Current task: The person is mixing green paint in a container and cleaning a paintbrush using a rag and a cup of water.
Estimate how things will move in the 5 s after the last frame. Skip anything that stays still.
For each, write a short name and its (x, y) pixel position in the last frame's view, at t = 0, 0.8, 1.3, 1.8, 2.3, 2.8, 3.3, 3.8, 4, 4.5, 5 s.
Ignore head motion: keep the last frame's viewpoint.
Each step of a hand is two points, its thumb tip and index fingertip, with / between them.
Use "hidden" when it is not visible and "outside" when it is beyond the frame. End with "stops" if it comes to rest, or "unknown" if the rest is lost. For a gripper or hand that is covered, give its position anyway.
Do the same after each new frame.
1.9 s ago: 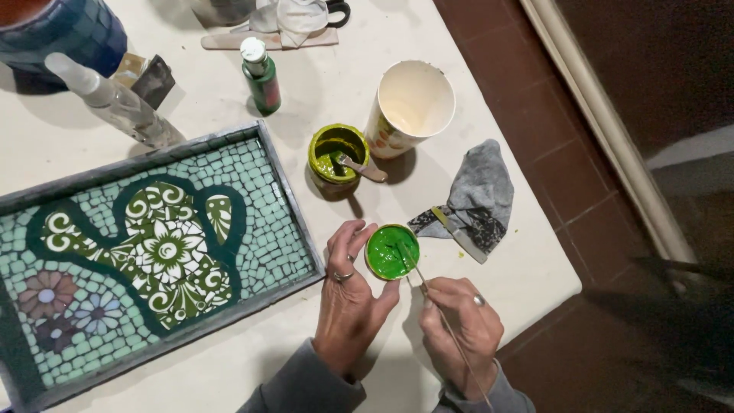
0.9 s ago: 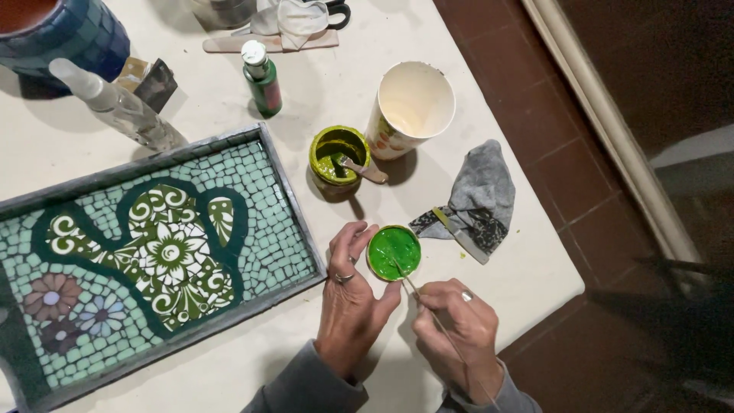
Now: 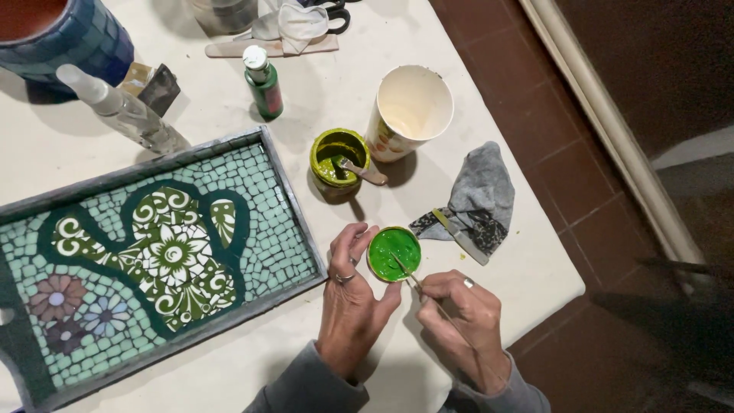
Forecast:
thin wooden paintbrush: (447, 317) (459, 308) (462, 308) (466, 305) (464, 300) (462, 304) (457, 304) (447, 309) (454, 303) (451, 307) (450, 298)
right hand: (422, 303)/(423, 299) (427, 295)/(430, 288) (431, 298)/(429, 287) (434, 298)/(429, 287) (431, 294)/(428, 289) (427, 298)/(425, 293) (421, 296)/(418, 291) (414, 300)/(408, 294) (417, 290)/(415, 281) (418, 304)/(416, 301) (413, 290)/(410, 282)

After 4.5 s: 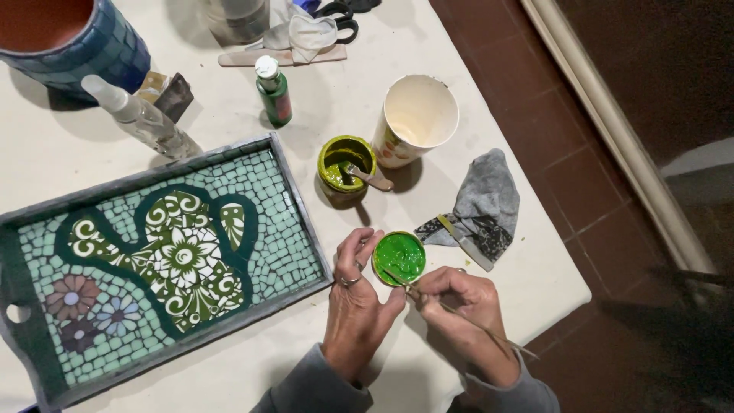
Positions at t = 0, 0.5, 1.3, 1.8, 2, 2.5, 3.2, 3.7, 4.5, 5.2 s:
thin wooden paintbrush: (455, 312) (454, 302) (445, 310) (445, 319) (452, 312) (438, 316) (451, 308) (441, 318) (471, 327) (452, 314)
right hand: (423, 308)/(421, 305) (418, 294)/(415, 286) (417, 300)/(411, 293) (423, 304)/(420, 303) (428, 296)/(423, 292) (413, 301)/(412, 297) (429, 290)/(424, 283) (417, 303)/(414, 298) (436, 308)/(436, 306) (431, 296)/(430, 291)

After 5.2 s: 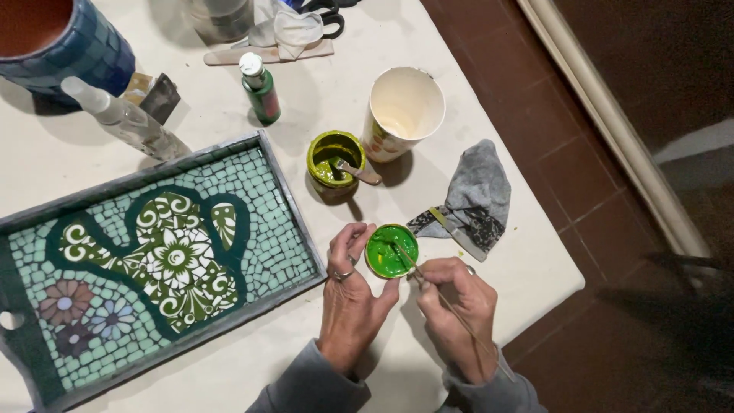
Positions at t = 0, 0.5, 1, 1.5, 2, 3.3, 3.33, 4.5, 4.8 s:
thin wooden paintbrush: (446, 304) (441, 309) (435, 303) (453, 289) (458, 290) (464, 296) (462, 293) (467, 307) (459, 308)
right hand: (425, 288)/(423, 283) (424, 293)/(419, 289) (415, 287)/(413, 285) (421, 276)/(417, 268) (424, 277)/(421, 269) (432, 279)/(430, 269) (429, 279)/(427, 270) (437, 287)/(433, 280) (430, 285)/(427, 278)

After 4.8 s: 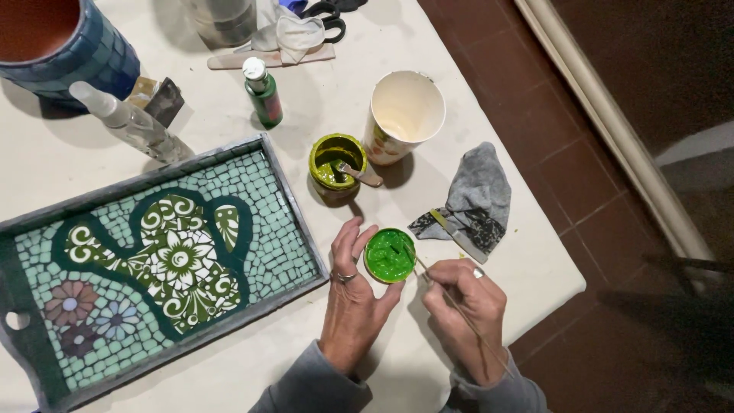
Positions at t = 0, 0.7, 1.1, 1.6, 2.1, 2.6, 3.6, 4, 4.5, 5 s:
thin wooden paintbrush: (459, 310) (441, 319) (444, 319) (433, 326) (450, 317) (453, 320) (442, 320) (443, 318) (440, 314) (438, 312)
right hand: (430, 287)/(427, 280) (423, 298)/(424, 300) (420, 296)/(424, 295) (413, 306)/(410, 306) (427, 301)/(423, 296) (430, 298)/(428, 296) (421, 302)/(419, 300) (418, 298)/(414, 290) stops

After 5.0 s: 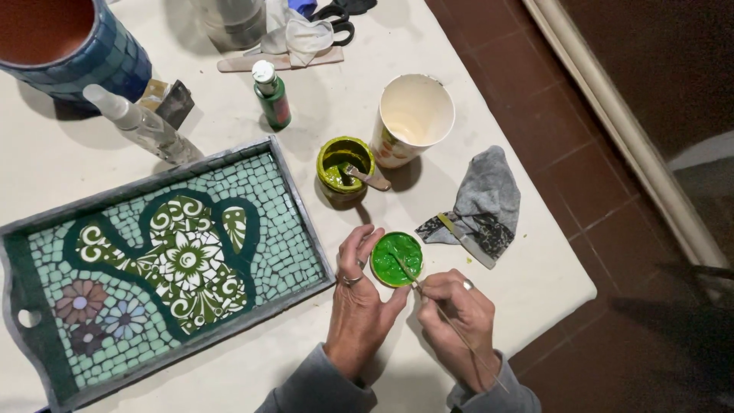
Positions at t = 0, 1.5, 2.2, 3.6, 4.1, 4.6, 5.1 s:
thin wooden paintbrush: (444, 317) (447, 320) (449, 320) (452, 327) (455, 334) (462, 333) (469, 328)
right hand: (424, 300)/(423, 298) (426, 302)/(424, 304) (425, 298)/(423, 295) (442, 316)/(440, 316) (446, 318)/(444, 326) (439, 319)/(438, 320) (443, 312)/(444, 313)

